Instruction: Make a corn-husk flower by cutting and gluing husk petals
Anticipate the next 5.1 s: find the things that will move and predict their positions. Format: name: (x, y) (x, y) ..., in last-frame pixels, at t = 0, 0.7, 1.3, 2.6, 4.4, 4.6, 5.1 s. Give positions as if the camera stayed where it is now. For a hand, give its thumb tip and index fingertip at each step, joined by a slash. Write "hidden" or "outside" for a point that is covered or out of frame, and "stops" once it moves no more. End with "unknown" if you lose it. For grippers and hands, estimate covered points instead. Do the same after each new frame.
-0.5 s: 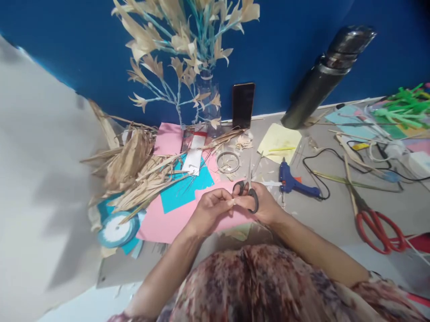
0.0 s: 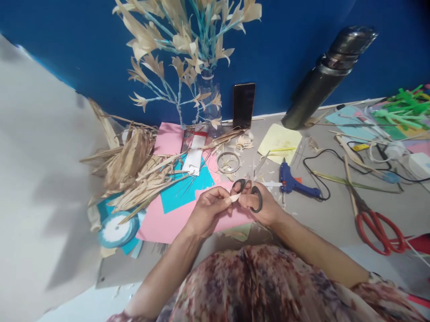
black-handled scissors: (249, 186) (249, 186) (254, 174) (249, 211) (177, 195) stops
small corn-husk petal: (234, 198) (234, 201) (227, 185) hidden (218, 218) (217, 208) (227, 194)
left hand: (233, 200)/(229, 204) (237, 202)/(232, 206) (228, 196)/(224, 195) (257, 223)/(263, 221) (214, 220)/(217, 221) (212, 213)/(214, 218) (227, 192)/(221, 197)
right hand: (239, 197)/(237, 192) (235, 203)/(236, 194) (246, 184)/(245, 188) (246, 243)/(248, 237) unknown

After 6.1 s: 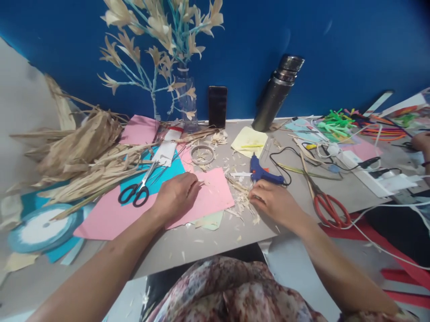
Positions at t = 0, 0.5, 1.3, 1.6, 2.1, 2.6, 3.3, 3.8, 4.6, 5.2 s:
small corn-husk petal: (202, 183) (202, 183) (201, 176) (202, 181) (202, 184) (202, 189) (203, 193) (202, 193) (200, 178) (193, 180)
left hand: (199, 183)/(193, 192) (200, 183)/(194, 191) (199, 181)/(195, 186) (203, 186)/(199, 188) (191, 190)/(191, 189) (206, 190)/(200, 191) (207, 190)/(201, 192) (204, 191)/(195, 199) (206, 186)/(199, 182) (192, 176)/(187, 179)
right hand: (253, 199)/(250, 201) (250, 201)/(249, 204) (213, 170)/(207, 172) (203, 174)/(206, 183) (206, 178)/(215, 186) (203, 184)/(209, 189) (200, 191)/(207, 194) (203, 191)/(211, 197) (207, 180)/(209, 182) (193, 182)/(202, 187)

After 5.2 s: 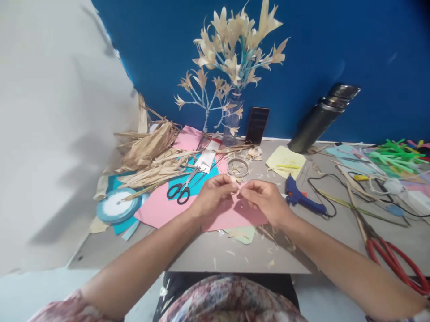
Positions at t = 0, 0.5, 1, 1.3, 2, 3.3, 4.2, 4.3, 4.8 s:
black-handled scissors: (185, 185) (190, 184) (196, 183) (240, 191) (252, 179) (245, 192) stops
small corn-husk petal: (237, 190) (234, 193) (235, 193) (243, 183) (235, 162) (233, 169) stops
left hand: (238, 185)/(231, 187) (190, 173)/(191, 172) (195, 164)/(194, 167) (248, 172)/(238, 175) (239, 164)/(230, 167) (237, 171)/(230, 175) stops
right hand: (238, 192)/(243, 197) (238, 195)/(240, 198) (238, 194)/(240, 198) (245, 200)/(240, 199) (252, 190)/(239, 189) (250, 197)/(242, 209) (249, 201)/(240, 212) (248, 201)/(241, 212) (247, 201)/(243, 214)

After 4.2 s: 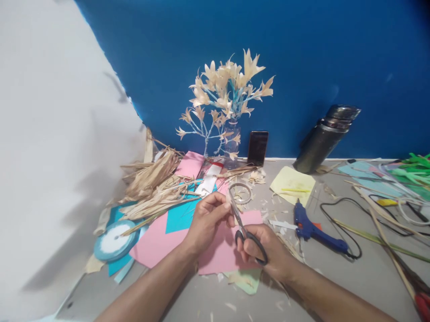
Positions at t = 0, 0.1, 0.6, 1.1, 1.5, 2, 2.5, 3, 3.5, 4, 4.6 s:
black-handled scissors: (243, 231) (242, 230) (242, 230) (255, 214) (262, 215) (247, 224) (243, 232) (242, 232) (242, 231) (242, 234) (247, 227)
small corn-husk petal: (229, 202) (229, 202) (229, 203) (234, 213) (244, 227) (228, 210) (225, 204) (226, 206) (225, 205) (222, 205) (227, 201)
left hand: (231, 204)/(227, 209) (232, 205)/(227, 209) (232, 206)/(228, 210) (235, 216)/(229, 218) (245, 227)/(238, 229) (226, 209)/(221, 208) (225, 204)/(218, 205) (226, 205)/(219, 207) (226, 204)/(219, 207) (222, 205)/(218, 207) (225, 201)/(220, 204)
right hand: (245, 244)/(241, 252) (245, 244)/(241, 252) (243, 245)/(244, 256) (250, 222)/(243, 227) (246, 230)/(248, 220) (246, 232)/(243, 249) (243, 243)/(243, 259) (240, 245)/(248, 264) (239, 245)/(248, 262) (236, 250)/(252, 264) (247, 235)/(244, 252)

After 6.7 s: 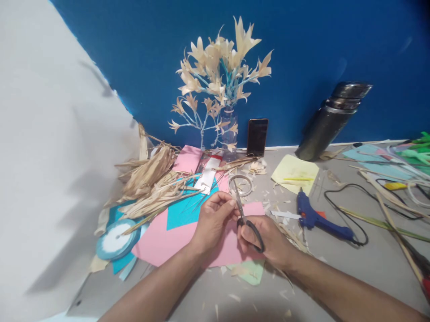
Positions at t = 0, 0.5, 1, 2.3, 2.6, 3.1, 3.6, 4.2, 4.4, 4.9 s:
black-handled scissors: (243, 219) (244, 219) (243, 220) (243, 219) (243, 220) (265, 201) (269, 199) (265, 201) (270, 200) (252, 210)
small corn-husk petal: (233, 203) (233, 204) (233, 203) (233, 204) (232, 204) (245, 206) (250, 213) (245, 220) (246, 215) (240, 210)
left hand: (239, 201)/(233, 204) (239, 202)/(234, 206) (238, 202)/(233, 205) (238, 202)/(232, 207) (238, 202)/(233, 206) (248, 209)/(242, 213) (258, 222)/(248, 225) (239, 220)/(236, 221) (240, 217)/(238, 217) (244, 208)/(237, 212)
right hand: (241, 228)/(244, 248) (241, 228)/(246, 247) (241, 228)/(246, 248) (241, 227)/(247, 248) (241, 230)/(248, 249) (245, 217)/(251, 207) (251, 213)/(253, 207) (250, 217)/(253, 211) (251, 214)/(255, 210) (239, 222)/(249, 225)

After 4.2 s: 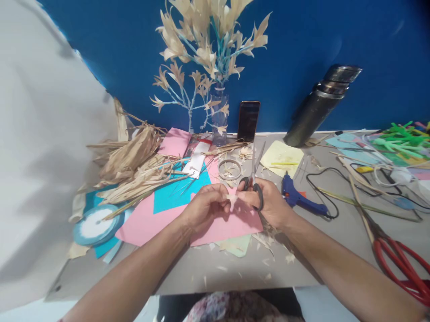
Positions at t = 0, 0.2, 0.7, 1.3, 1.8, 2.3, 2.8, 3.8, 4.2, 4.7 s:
black-handled scissors: (253, 182) (257, 181) (240, 191) (233, 200) (232, 201) (250, 182) (243, 188) (234, 205) stops
small corn-husk petal: (232, 200) (234, 196) (228, 191) (220, 182) (220, 182) (231, 193) (227, 189) (214, 184) stops
left hand: (227, 201)/(224, 201) (228, 197)/(226, 197) (232, 188)/(225, 193) (224, 183)/(218, 190) (225, 185)/(219, 191) (231, 196)/(225, 201) (224, 190)/(220, 192) (211, 187)/(208, 187) stops
right hand: (238, 196)/(240, 192) (239, 195)/(243, 191) (227, 201)/(236, 205) (229, 209)/(236, 227) (225, 210)/(237, 226) (233, 197)/(238, 193) (231, 202)/(237, 204) (231, 218)/(242, 227) (227, 221)/(242, 229) (225, 219)/(241, 222)

